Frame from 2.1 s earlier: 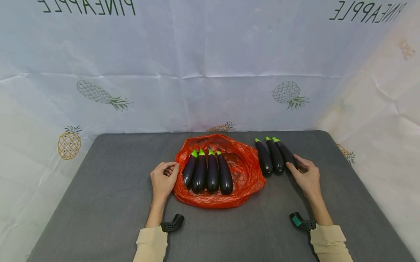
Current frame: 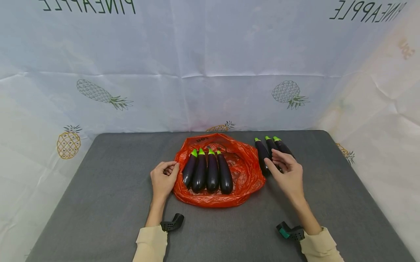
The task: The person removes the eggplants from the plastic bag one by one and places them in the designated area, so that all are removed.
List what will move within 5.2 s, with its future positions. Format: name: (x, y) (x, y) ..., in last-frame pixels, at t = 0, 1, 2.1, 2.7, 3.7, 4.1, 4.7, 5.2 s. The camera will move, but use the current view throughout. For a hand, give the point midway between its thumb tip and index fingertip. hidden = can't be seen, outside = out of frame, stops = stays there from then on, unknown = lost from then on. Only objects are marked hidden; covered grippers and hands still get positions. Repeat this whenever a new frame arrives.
dark purple eggplant with green stem: (224, 173) (224, 173) (224, 173) (224, 173) (226, 172) (226, 170) (229, 166) (234, 161)
right hand: (271, 157) (244, 168) (228, 175) (226, 176) (228, 176) (229, 174) (233, 172) (238, 167)

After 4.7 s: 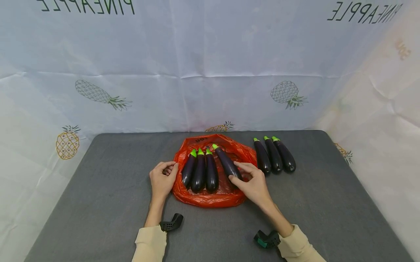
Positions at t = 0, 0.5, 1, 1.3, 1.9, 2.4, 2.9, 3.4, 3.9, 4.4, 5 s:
dark purple eggplant with green stem: (228, 166) (233, 161) (241, 154) (249, 151) (259, 146) (272, 144) (286, 143) (296, 145) (298, 147) (297, 150) (296, 153)
right hand: (232, 172) (237, 167) (247, 161) (254, 157) (265, 152) (277, 149) (293, 147) (303, 148) (305, 150) (304, 152) (303, 156)

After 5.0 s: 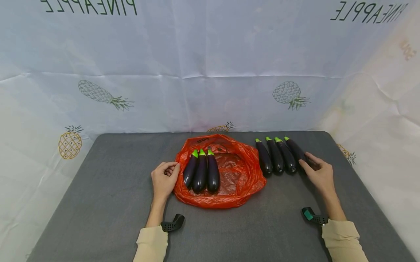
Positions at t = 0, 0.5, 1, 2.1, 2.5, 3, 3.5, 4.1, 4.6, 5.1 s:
right hand: (306, 157) (306, 157) (307, 157) (296, 148) (284, 150) (266, 155) (251, 159) (237, 164) (225, 168) (217, 173)

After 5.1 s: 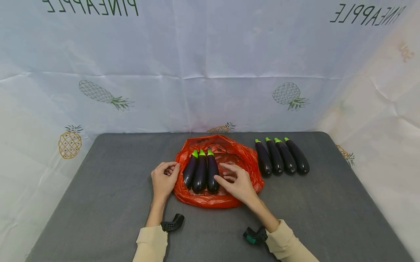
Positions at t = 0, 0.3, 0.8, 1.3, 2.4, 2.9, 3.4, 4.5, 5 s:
dark purple eggplant with green stem: (213, 172) (213, 172) (213, 172) (213, 172) (217, 170) (219, 167) (225, 161) (244, 151) (253, 149)
right hand: (217, 173) (214, 174) (213, 174) (213, 174) (219, 172) (222, 171) (229, 166) (249, 156) (258, 153)

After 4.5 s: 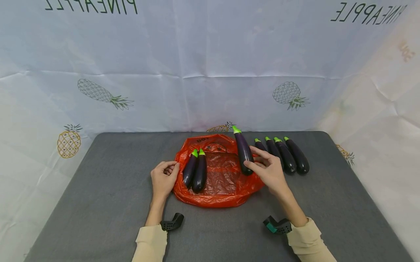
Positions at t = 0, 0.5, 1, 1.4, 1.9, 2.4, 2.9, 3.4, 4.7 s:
dark purple eggplant with green stem: (243, 151) (253, 148) (267, 144) (278, 142) (290, 140) (303, 140) (309, 144) (310, 148) (308, 153)
right hand: (249, 155) (258, 152) (273, 148) (284, 145) (298, 144) (311, 144) (318, 146) (319, 151) (318, 157)

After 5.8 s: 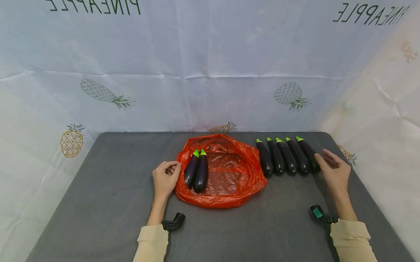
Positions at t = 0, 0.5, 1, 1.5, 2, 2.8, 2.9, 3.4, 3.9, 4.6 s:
right hand: (323, 153) (314, 148) (295, 147) (274, 150) (255, 153) (221, 165) (218, 166) (208, 170) (203, 172) (200, 173)

